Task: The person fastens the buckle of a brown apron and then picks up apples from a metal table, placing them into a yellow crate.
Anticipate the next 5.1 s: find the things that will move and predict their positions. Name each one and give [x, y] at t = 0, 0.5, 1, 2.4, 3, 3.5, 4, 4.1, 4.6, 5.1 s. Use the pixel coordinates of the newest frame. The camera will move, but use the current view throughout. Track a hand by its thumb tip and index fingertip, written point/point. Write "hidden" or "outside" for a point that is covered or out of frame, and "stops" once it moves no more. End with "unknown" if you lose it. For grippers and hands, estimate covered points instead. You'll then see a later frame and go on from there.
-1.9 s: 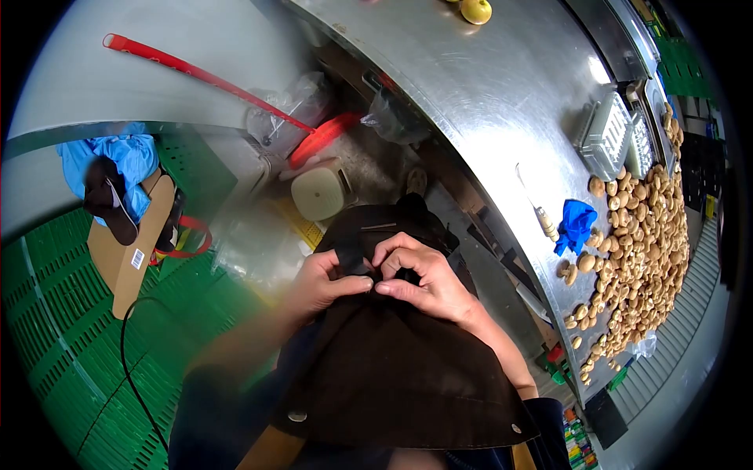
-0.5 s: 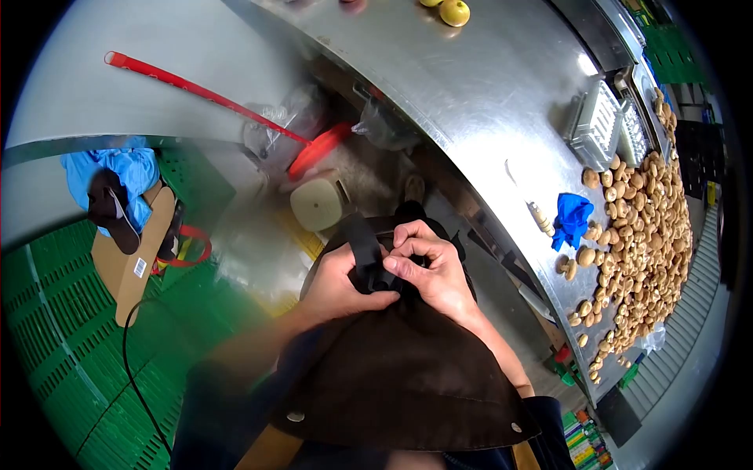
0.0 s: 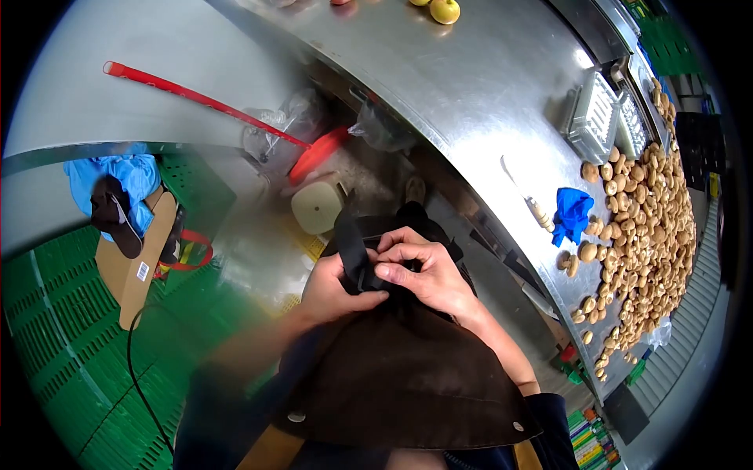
left hand: [384, 298]/[380, 266] [389, 307]/[383, 275] [370, 257]/[385, 262] [345, 286]/[344, 271] [354, 268]/[365, 262] [348, 241]/[361, 262] [350, 262]/[362, 261] [354, 265]/[366, 263] [368, 275]/[377, 261] [351, 257]/[370, 256]
right hand: [377, 273]/[383, 274] [392, 278]/[391, 282] [395, 249]/[381, 249] [390, 241]/[387, 237] [384, 241]/[384, 258] [369, 251]/[371, 248] [367, 251]/[375, 254] [368, 250]/[374, 251] [373, 248]/[370, 244] [367, 260]/[389, 268]

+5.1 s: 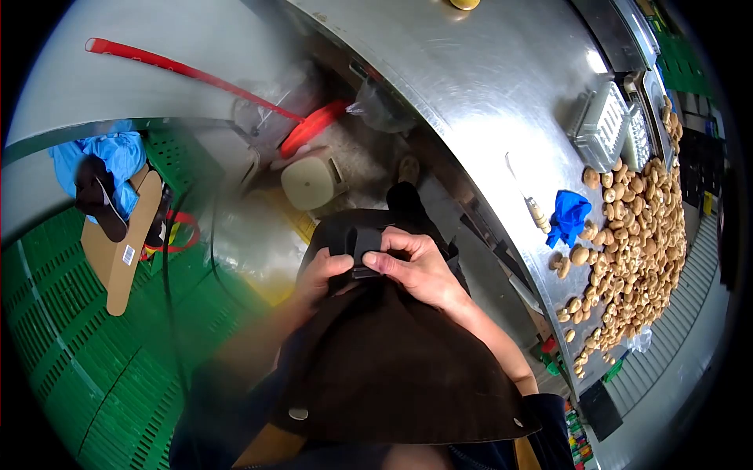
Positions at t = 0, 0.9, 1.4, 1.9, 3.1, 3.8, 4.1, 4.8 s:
left hand: [349, 255]/[367, 254] [333, 232]/[370, 247] [340, 238]/[365, 248] [345, 240]/[366, 243] [341, 262]/[349, 234] [347, 268]/[347, 268] [338, 274]/[333, 275] [358, 260]/[363, 255]
right hand: [366, 261]/[388, 269] [358, 285]/[370, 239] [370, 272]/[379, 236] [372, 275]/[379, 239] [384, 259]/[389, 244] [388, 258]/[391, 244] [385, 262]/[389, 249] [378, 272]/[376, 248]

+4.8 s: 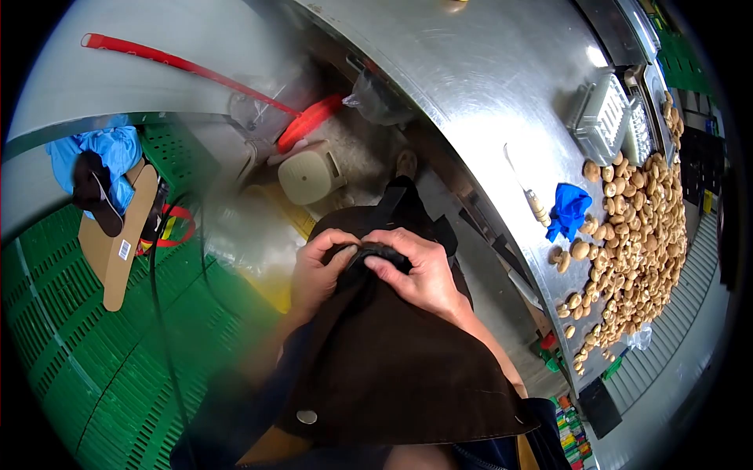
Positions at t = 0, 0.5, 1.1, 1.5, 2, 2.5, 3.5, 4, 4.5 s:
left hand: [352, 252]/[356, 246] [348, 262]/[341, 261] [359, 253]/[363, 252] [351, 261]/[354, 259] [325, 237]/[324, 261] [308, 314]/[292, 308] [368, 269]/[363, 244] [356, 274]/[367, 259] [353, 299]/[370, 258]
right hand: [371, 263]/[369, 238] [366, 268]/[369, 252] [366, 282]/[373, 253] [363, 287]/[369, 254] [366, 265]/[371, 246] [367, 272]/[370, 255] [371, 284]/[364, 197] [363, 274]/[372, 194] [467, 235]/[434, 218]

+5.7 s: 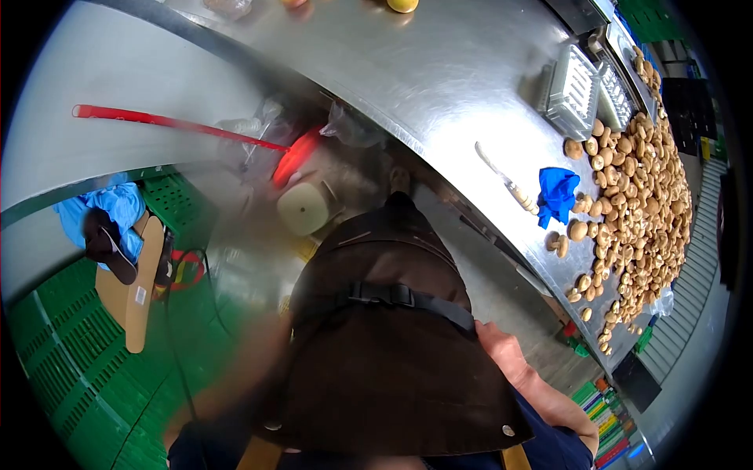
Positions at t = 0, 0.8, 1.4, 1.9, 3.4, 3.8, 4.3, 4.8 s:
yellow apple: [402, 4] [402, 4] [402, 4] [402, 4] [402, 4] [402, 4] outside [396, 65]
yellow-orange apple: outside outside outside outside outside outside outside [378, 27]
red and yellow apple: hidden outside outside outside outside outside outside [295, 42]
red and yellow apple: [294, 2] [294, 2] [294, 2] [294, 2] [294, 2] [294, 2] [300, 34] [310, 82]
left hand: [289, 331]/[287, 324] [341, 302]/[335, 298] [352, 340]/[355, 321] [381, 369]/[383, 353] outside [305, 6]/outside outside [287, 39]/[287, 29]
right hand: [474, 343]/[474, 325] [502, 333]/[506, 318] [471, 376]/[472, 363] [469, 403]/[468, 381] [428, 139]/[431, 104] [385, 2]/outside outside [374, 24]/[370, 29]

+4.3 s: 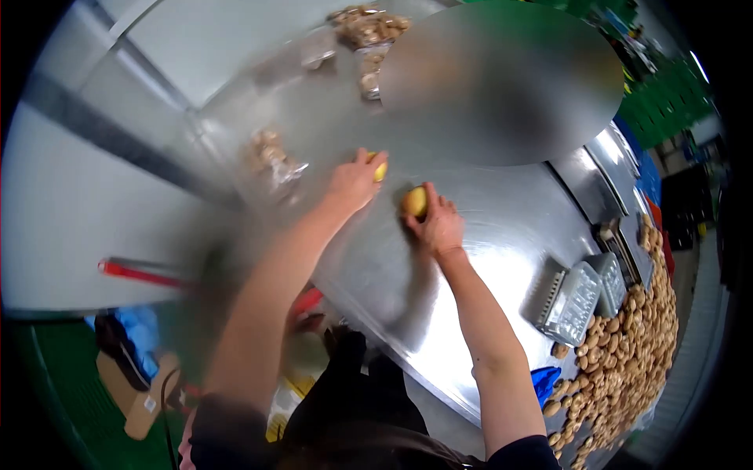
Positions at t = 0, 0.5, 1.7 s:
yellow apple: [408, 208] [419, 315] [168, 365]
yellow-orange apple: [416, 199] [412, 281] [164, 355]
red and yellow apple: [379, 168] [335, 298] hidden
red and yellow apple: [337, 261] [340, 338] [172, 377]
left hand: [382, 190]/[384, 157] [331, 313]/[329, 283] [161, 374]/[162, 375]
right hand: [409, 219]/[427, 184] [411, 291]/[405, 280] [157, 364]/[165, 344]

